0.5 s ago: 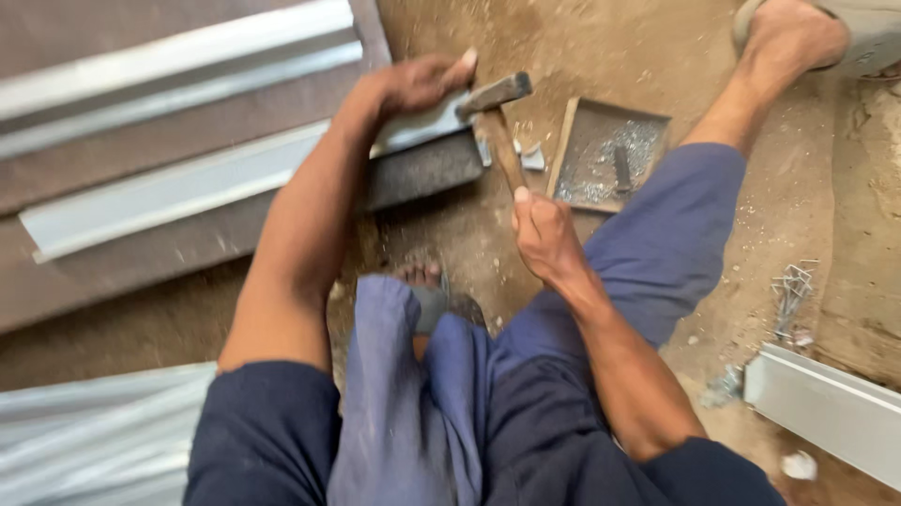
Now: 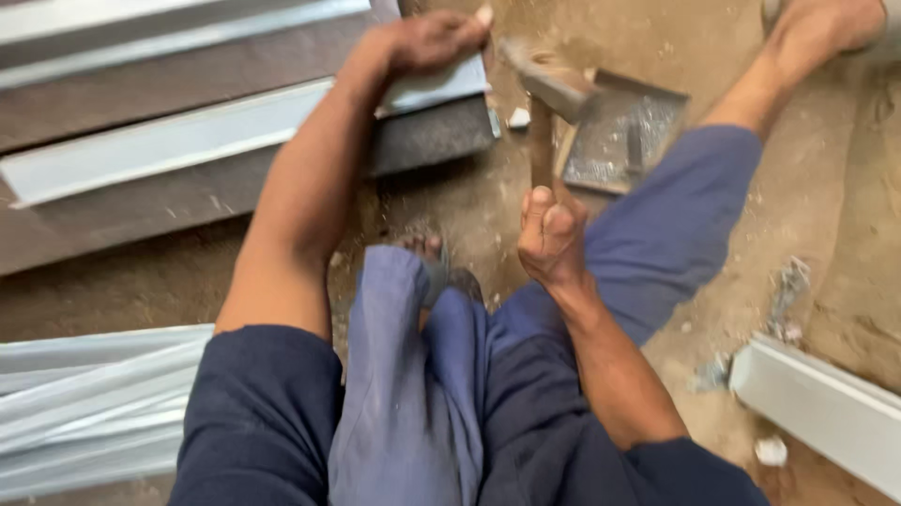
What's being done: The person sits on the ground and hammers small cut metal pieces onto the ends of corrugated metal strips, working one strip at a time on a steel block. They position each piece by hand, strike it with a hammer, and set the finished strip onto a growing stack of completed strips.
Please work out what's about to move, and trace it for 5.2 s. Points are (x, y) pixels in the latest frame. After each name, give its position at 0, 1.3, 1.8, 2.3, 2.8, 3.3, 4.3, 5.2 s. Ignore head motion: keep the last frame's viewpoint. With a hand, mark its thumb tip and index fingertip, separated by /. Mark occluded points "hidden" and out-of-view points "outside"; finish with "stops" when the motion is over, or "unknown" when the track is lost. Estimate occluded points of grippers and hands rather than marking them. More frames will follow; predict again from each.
wooden-handled hammer: (542, 138) (576, 98) (547, 234) (555, 186) (544, 191) (510, 246) stops
folded galvanized metal strip: (239, 132) (234, 127) (253, 194) (309, 197) (311, 179) (312, 184) (291, 190) (301, 200)
tiny metal rivet: hidden hidden hidden hidden hidden hidden (522, 169) (480, 136)
left hand: (495, 10)/(484, 36) (491, 30)/(482, 40) (462, 156)/(482, 132) (429, 156)/(478, 132) (435, 154)/(483, 132) (445, 156)/(489, 136) (438, 160)/(478, 136) (452, 189)/(489, 168)
right hand: (541, 172)/(533, 204) (550, 155)/(531, 191) (528, 268)/(537, 295) (550, 217)/(544, 245) (539, 216)/(537, 245) (566, 168)/(572, 153) (528, 165)/(531, 160) (487, 140)/(483, 130)

